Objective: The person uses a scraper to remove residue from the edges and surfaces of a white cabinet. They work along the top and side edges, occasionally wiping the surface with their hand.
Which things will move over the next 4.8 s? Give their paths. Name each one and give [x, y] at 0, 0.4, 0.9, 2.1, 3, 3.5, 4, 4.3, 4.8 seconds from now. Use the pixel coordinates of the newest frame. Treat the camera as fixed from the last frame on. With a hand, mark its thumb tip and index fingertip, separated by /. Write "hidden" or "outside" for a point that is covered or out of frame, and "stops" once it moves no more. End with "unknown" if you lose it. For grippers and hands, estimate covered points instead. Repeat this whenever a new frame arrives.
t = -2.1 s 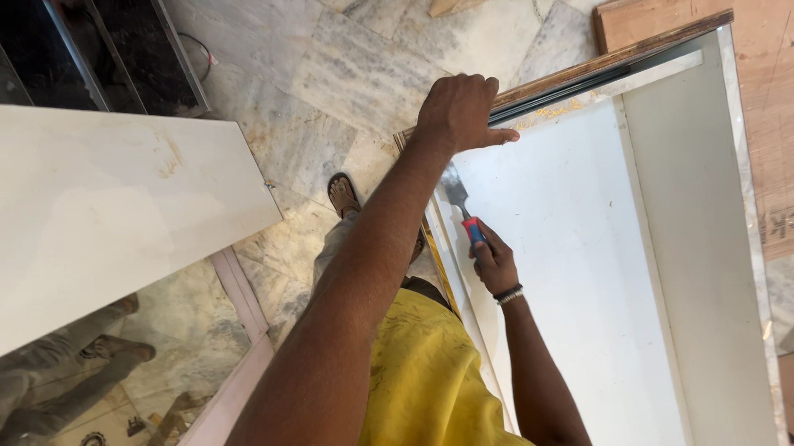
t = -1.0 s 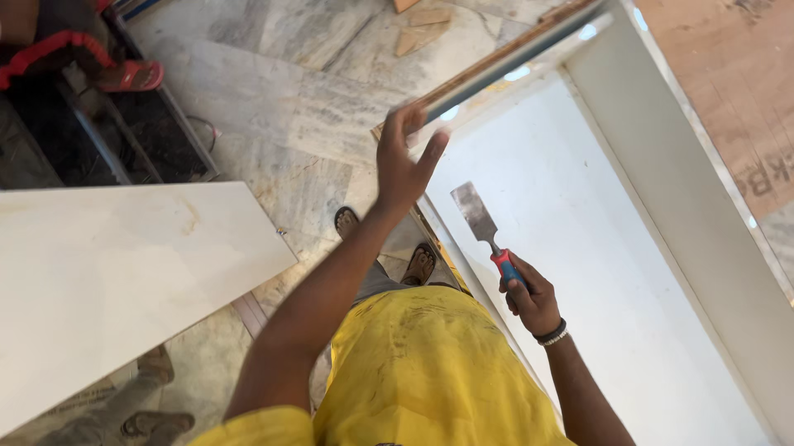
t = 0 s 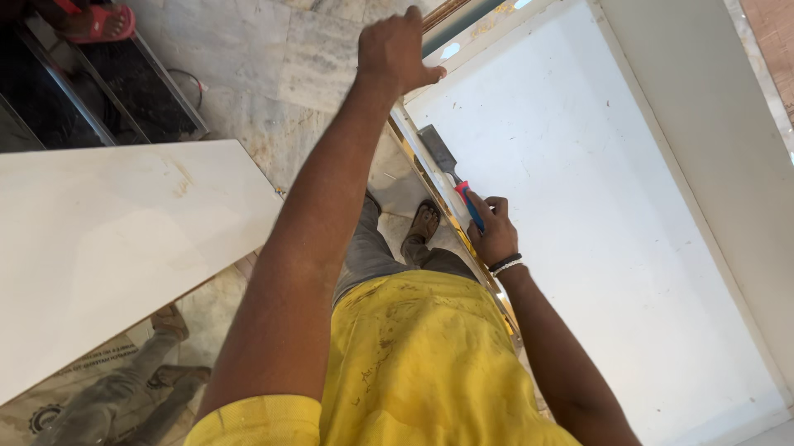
chisel with red and blue handle: [458, 181] [451, 172] [455, 176] [571, 274] [611, 328] [639, 311] [643, 263] [663, 265] [671, 265]
white cabinet drawer: [620, 229] [620, 229] [620, 229] [656, 258] [607, 249] [623, 222] [691, 192] [717, 187] [735, 194]
left hand: [440, 75]/[407, 21] [460, 90]/[435, 30] [458, 97]/[431, 49] [472, 189]/[496, 136] [486, 222]/[511, 195] [506, 221]/[523, 189] [512, 223]/[498, 196] [587, 221]/[565, 185] [614, 231]/[574, 181]
right hand: [475, 223]/[473, 190] [462, 213]/[462, 183] [464, 214]/[464, 184] [552, 299]/[574, 293] [576, 334]/[592, 341] [604, 323]/[625, 328] [606, 283]/[619, 278] [623, 282]/[634, 277] [629, 282]/[643, 277]

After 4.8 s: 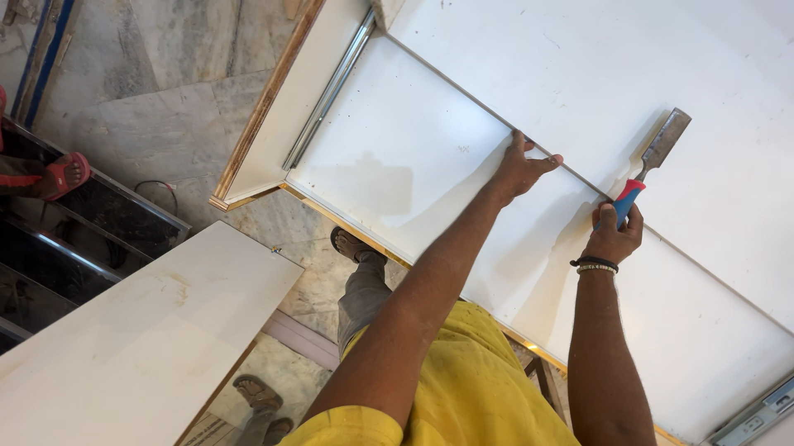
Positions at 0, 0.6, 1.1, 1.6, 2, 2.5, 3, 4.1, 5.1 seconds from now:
chisel with red and blue handle: [643, 173] [637, 165] [653, 162] [620, 176] [487, 240] [482, 229] [493, 218] [487, 207] [446, 197]
white cabinet drawer: [682, 81] [668, 76] [714, 69] stops
left hand: [563, 158]/[514, 131] [561, 140]/[525, 139] [562, 139]/[518, 119] [518, 211]/[507, 170] [425, 273]/[417, 234] [481, 275]/[470, 246] [495, 224]/[505, 233] [494, 204]/[491, 234] [456, 198]/[455, 221]
right hand: [608, 206]/[622, 198] [607, 198]/[617, 191] [620, 192]/[630, 187] [595, 212]/[604, 203] [491, 281]/[499, 258] [481, 267]/[483, 232] [508, 262]/[504, 227] [501, 256]/[495, 224] [463, 237]/[455, 209]

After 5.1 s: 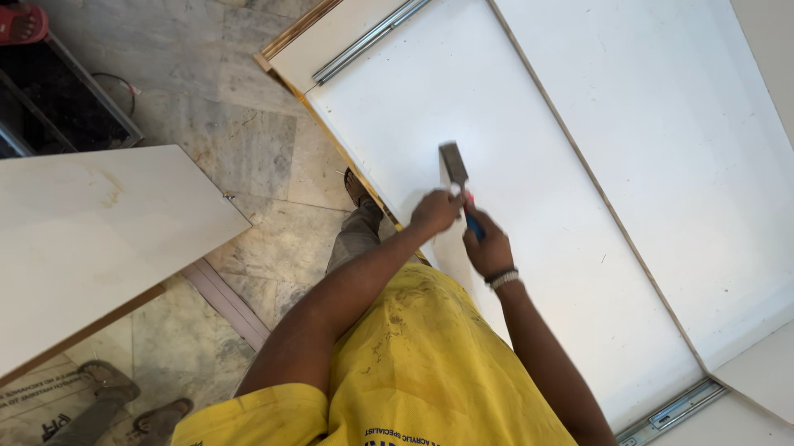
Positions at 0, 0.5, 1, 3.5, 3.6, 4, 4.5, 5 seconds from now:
chisel with red and blue handle: [463, 191] [440, 189] [384, 192] [388, 210] [377, 191] [436, 192] [420, 171] [401, 146]
left hand: [469, 195]/[457, 216] [367, 117]/[366, 120] [357, 19]/[318, 14] unknown
right hand: [471, 230]/[470, 204] [447, 231]/[445, 204] [405, 229]/[396, 204] [366, 191]/[375, 196] [360, 177]/[369, 182] [421, 178]/[426, 181] unknown

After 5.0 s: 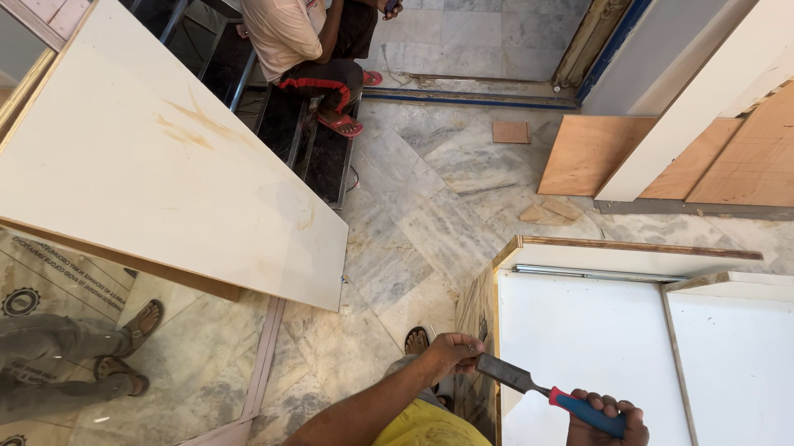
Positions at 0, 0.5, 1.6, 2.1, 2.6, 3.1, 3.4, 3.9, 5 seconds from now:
chisel with red and blue handle: [543, 390] [551, 395] [510, 375] [509, 374] [511, 375] [507, 365] [508, 363] [494, 356] [454, 416]
left hand: [480, 347]/[478, 351] [486, 339]/[488, 343] [497, 304]/[506, 310] [495, 308]/[500, 314] [491, 302]/[497, 313] [485, 293]/[490, 297] [493, 299]/[500, 299] [476, 290]/[482, 293] [430, 344]/[436, 351]
right hand: [638, 408]/[620, 409] [647, 429]/[622, 424] [521, 418]/[518, 402] [517, 415]/[519, 400] [522, 417]/[525, 402] [518, 406]/[519, 389] [517, 404]/[518, 388] [501, 397]/[505, 381] [454, 441]/[453, 427]

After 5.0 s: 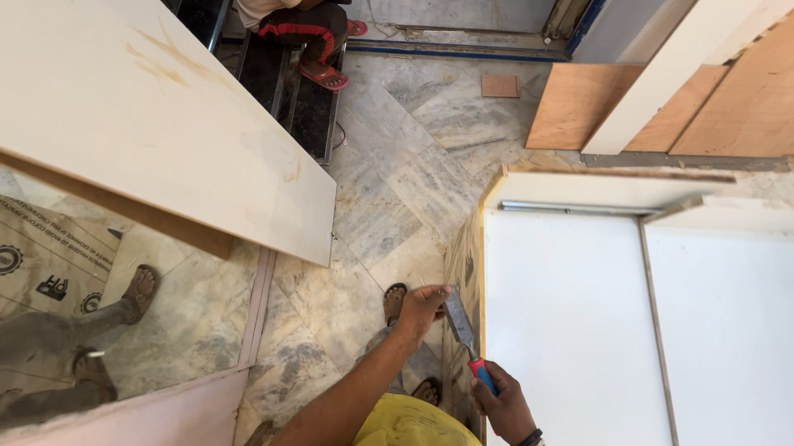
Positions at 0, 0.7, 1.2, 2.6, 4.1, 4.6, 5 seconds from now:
chisel with red and blue handle: [473, 354] [479, 366] [486, 361] outside outside stops
left hand: [447, 288]/[452, 295] [439, 294]/[448, 306] [462, 299]/[465, 301] outside outside outside outside
right hand: [473, 377]/[471, 365] [475, 396]/[477, 380] [483, 388]/[485, 371] outside outside outside outside

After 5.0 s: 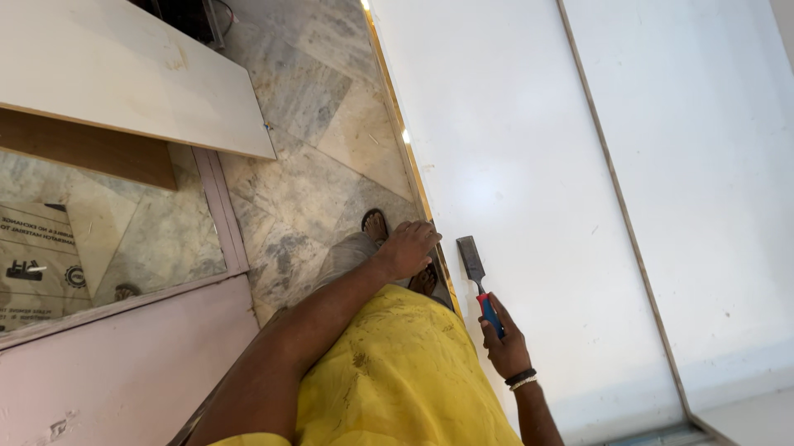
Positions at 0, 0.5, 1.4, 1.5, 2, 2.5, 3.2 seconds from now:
chisel with red and blue handle: [480, 289] [444, 163] [450, 53] [448, 53] [493, 160] [549, 254] [492, 219]
left hand: [432, 263]/[439, 236] [474, 192]/[464, 181] [476, 56]/[458, 69] [476, 56]/[460, 70] [521, 169]/[514, 171] [530, 271]/[536, 262] [496, 242]/[490, 233]
right hand: [483, 322]/[491, 294] [456, 199]/[455, 191] [458, 87]/[461, 104] [458, 87]/[461, 102] [504, 197]/[508, 205] [539, 220]/[549, 217] [491, 182]/[483, 201]

